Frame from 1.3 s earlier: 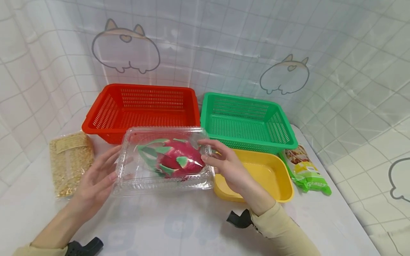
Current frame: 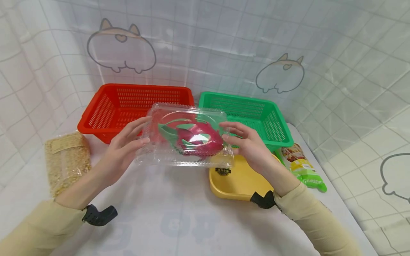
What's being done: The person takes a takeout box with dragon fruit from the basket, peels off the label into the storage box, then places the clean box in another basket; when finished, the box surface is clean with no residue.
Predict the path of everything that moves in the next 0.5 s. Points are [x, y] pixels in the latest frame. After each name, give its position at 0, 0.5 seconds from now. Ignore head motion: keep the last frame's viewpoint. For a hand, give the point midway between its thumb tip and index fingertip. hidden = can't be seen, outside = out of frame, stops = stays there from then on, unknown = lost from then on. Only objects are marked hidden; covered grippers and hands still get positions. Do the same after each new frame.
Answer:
clear plastic takeout box with dragon fruit: [187, 136] [202, 127]
left hand: [140, 128] [162, 116]
right hand: [216, 130] [230, 121]

